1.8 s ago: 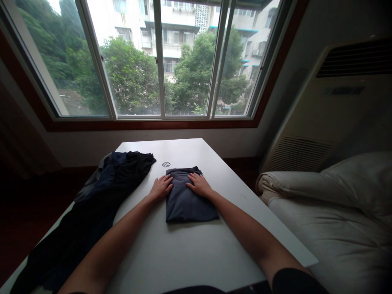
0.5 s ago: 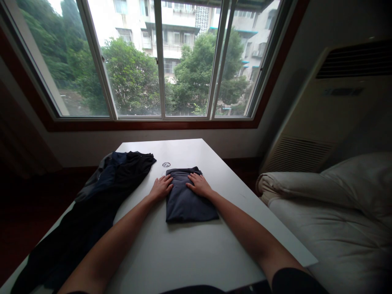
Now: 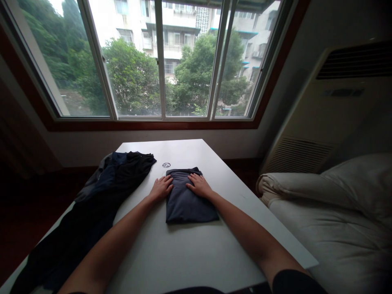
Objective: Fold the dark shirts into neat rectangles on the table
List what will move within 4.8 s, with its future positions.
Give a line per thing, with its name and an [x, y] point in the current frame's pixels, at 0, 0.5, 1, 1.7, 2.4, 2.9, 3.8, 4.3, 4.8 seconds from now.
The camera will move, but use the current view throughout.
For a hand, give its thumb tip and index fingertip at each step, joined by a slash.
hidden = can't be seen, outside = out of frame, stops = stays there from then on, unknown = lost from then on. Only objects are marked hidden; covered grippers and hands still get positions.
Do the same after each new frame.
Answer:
folded gray-blue shirt: [189, 198] [189, 198] [189, 198] [189, 198] [189, 198] [189, 198] [184, 187] [204, 171] [210, 168]
left hand: [173, 185]/[174, 179] [173, 185]/[174, 179] [173, 186]/[174, 179] [173, 185]/[174, 179] [173, 185]/[174, 179] [173, 185]/[174, 179] [171, 182]/[171, 176] [165, 178]/[166, 176] [154, 171]/[157, 169]

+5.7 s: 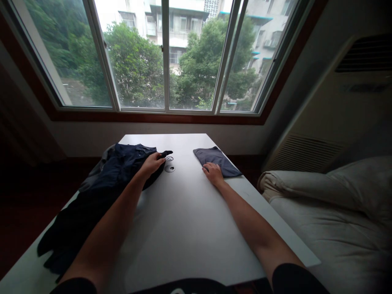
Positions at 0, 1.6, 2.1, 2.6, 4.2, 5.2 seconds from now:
black polo shirt: hidden [176, 194] [180, 195] [173, 149] [169, 211] [172, 208]
right hand: [204, 168]/[203, 167] [211, 162]/[211, 163] [208, 168]/[211, 168] [211, 135]/[213, 134] [209, 121]/[209, 123] [178, 166]/[180, 160]

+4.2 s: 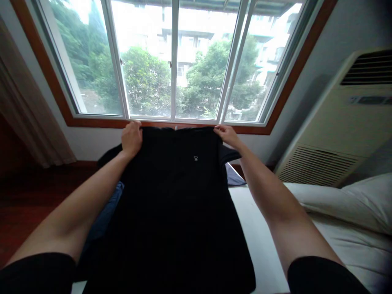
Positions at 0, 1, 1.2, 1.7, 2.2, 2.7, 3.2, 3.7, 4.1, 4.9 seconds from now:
navy blue shirt: [108, 214] [108, 214] [108, 214] [108, 214] [108, 214] [108, 214] [108, 214] [108, 214] [108, 214] [113, 174]
left hand: [142, 131]/[141, 125] [166, 172]/[162, 166] [164, 169]/[162, 164] [184, 194]/[185, 185] [221, 252]/[225, 228] [158, 165]/[156, 160] [139, 164]/[136, 164] [164, 161]/[163, 159] [154, 168]/[153, 165] [142, 164]/[136, 156]
right hand: [213, 129]/[213, 131] [183, 172]/[184, 166] [189, 172]/[189, 168] [206, 171]/[208, 170] unknown

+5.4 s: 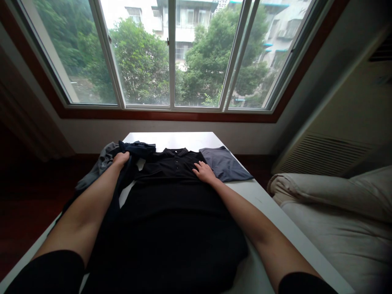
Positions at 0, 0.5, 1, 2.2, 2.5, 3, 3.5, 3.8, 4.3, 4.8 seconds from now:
navy blue shirt: [121, 173] [116, 167] [103, 185] stops
left hand: [131, 152]/[127, 154] [113, 153]/[102, 150] [138, 167]/[138, 158] unknown
right hand: [193, 170]/[195, 164] [193, 170]/[194, 164] [187, 167]/[190, 161] [195, 156]/[193, 159] [189, 162]/[190, 159] [190, 160]/[194, 156] [187, 160]/[192, 156] [188, 159]/[192, 156] [210, 199]/[208, 194] [226, 236]/[219, 217]

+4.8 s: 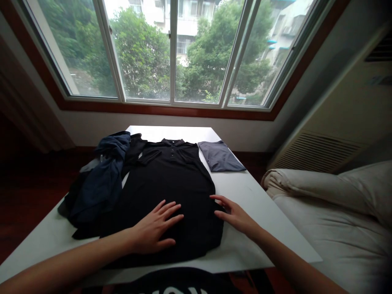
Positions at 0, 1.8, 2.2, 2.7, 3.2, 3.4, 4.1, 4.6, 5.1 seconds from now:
black polo shirt: [167, 194] [170, 193] [169, 191] [158, 191] [158, 191] [159, 190] [166, 186] stops
left hand: [172, 247]/[185, 218] [236, 261]/[240, 255] [230, 251]/[236, 243] [178, 265]/[188, 262] [186, 252]/[200, 223] [186, 244]/[201, 218] [199, 246]/[215, 226] [199, 242]/[215, 235] [197, 248]/[214, 244]
right hand: [216, 213]/[212, 199] [197, 151]/[197, 147] [195, 150]/[195, 145] [180, 138]/[180, 136] [167, 157]/[170, 153] [168, 156]/[171, 153] [173, 147]/[175, 144] stops

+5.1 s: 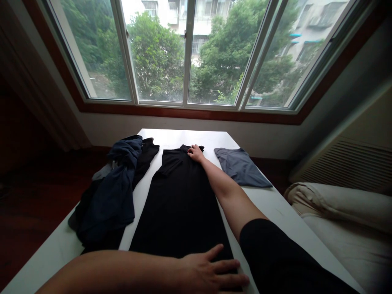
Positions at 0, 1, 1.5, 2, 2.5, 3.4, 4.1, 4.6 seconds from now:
black polo shirt: [181, 203] [187, 204] [193, 200] [195, 193] [203, 197] [205, 201] [204, 205] [204, 205]
left hand: outside [244, 288]/[254, 265] [168, 155]/[167, 154] unknown
right hand: [190, 154]/[189, 153] [189, 162]/[191, 157] [155, 223]/[152, 215] [158, 253]/[168, 251] [192, 256]/[185, 248] outside outside/[179, 289] [238, 232]/[226, 233]

